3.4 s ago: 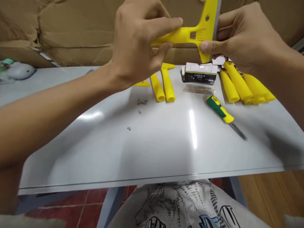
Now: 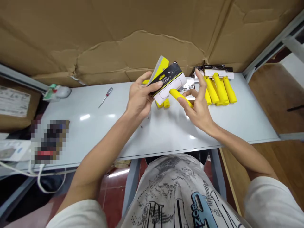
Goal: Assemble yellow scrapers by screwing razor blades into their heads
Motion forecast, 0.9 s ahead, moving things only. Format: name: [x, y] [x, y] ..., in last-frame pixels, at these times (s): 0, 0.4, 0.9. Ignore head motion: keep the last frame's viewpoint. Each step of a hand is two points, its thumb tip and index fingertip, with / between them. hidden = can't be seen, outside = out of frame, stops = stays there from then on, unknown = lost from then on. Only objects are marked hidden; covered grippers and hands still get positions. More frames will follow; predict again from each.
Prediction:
assembled yellow scraper: [174, 93] [174, 94] [189, 89]
black and white packaging card: [168, 84] [169, 79] [183, 78]
left hand: [165, 83]/[154, 73] [164, 77]/[155, 72] [170, 81]/[167, 74]

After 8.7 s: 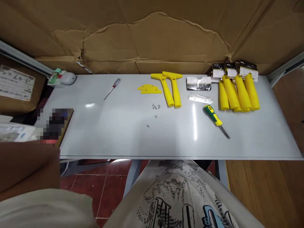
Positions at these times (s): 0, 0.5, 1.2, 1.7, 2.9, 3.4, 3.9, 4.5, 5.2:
yellow scraper handle: [175, 89] [175, 89] [178, 83] [194, 126] [185, 132] stops
yellow scraper handle: [166, 89] [166, 89] [166, 89] [166, 89] [166, 89] [166, 89] [166, 89] [166, 89] [172, 85]

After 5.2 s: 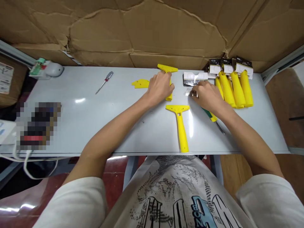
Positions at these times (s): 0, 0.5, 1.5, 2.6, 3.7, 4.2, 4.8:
yellow scraper handle: [168, 80] [161, 80] [167, 73] [164, 74] stops
steel razor blade: [192, 93] [192, 93] [195, 93] [177, 117] [183, 124] [182, 127] [177, 106]
left hand: [167, 84]/[169, 80] [159, 84]/[160, 75] [161, 72]/[163, 66] [177, 119]/[169, 116] [176, 125]/[174, 130] [180, 128]/[171, 133] [172, 109]/[172, 105]
right hand: [196, 93]/[194, 93] [196, 93]/[191, 92] [197, 91]/[192, 91] [180, 119]/[186, 113] [183, 124]/[191, 123] [181, 123]/[189, 121] [182, 105]/[183, 106]

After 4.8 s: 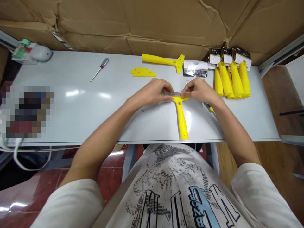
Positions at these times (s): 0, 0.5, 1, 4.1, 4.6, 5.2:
yellow scraper handle: [181, 117] [181, 117] [172, 106] [124, 82] [143, 81] [156, 96]
steel razor blade: [177, 95] [177, 97] [177, 78] [132, 50] [157, 63] [172, 85]
yellow blade cover plate: [144, 73] [144, 73] hidden hidden [188, 72] [183, 93]
left hand: [172, 100]/[172, 96] [173, 105]/[174, 98] [175, 86]/[168, 72] [142, 45]/[129, 52] [162, 63]/[152, 66] [174, 87]/[168, 89]
right hand: [181, 95]/[183, 96] [183, 101]/[181, 99] [178, 88]/[183, 85] unknown

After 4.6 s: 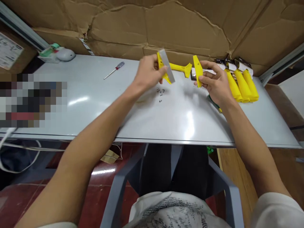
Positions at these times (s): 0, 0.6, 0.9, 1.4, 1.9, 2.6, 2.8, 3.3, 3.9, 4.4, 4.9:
yellow scraper handle: [154, 77] [167, 88] [170, 90] [173, 96] [167, 96] [168, 96] [168, 96] [168, 94] [166, 92] [168, 93] [170, 93]
steel razor blade: [167, 66] [181, 83] [183, 81] [186, 86] [188, 84] [191, 83] [191, 83] [193, 83] [196, 78] [192, 80] [189, 78]
yellow blade cover plate: [198, 70] [194, 85] [190, 87] [185, 91] [188, 85] [186, 83] [187, 83] [188, 80] [187, 79] [188, 80] [189, 84]
left hand: [172, 66]/[163, 68] [183, 85]/[177, 86] [189, 87]/[181, 90] [194, 86]/[183, 93] [194, 91]/[189, 89] [194, 90]/[189, 90] [194, 90]/[189, 89] [195, 81]/[188, 84] [195, 80]/[188, 83] [195, 82]/[189, 85] [195, 85]/[189, 87]
right hand: [196, 75]/[198, 64] [191, 84]/[194, 72] [186, 89]/[188, 88] [180, 93]/[188, 90] [188, 84]/[190, 84] [182, 85]/[187, 80] [183, 86]/[185, 84] [185, 81]/[192, 82] [189, 82]/[194, 78] [185, 84]/[187, 80] [182, 83]/[187, 86]

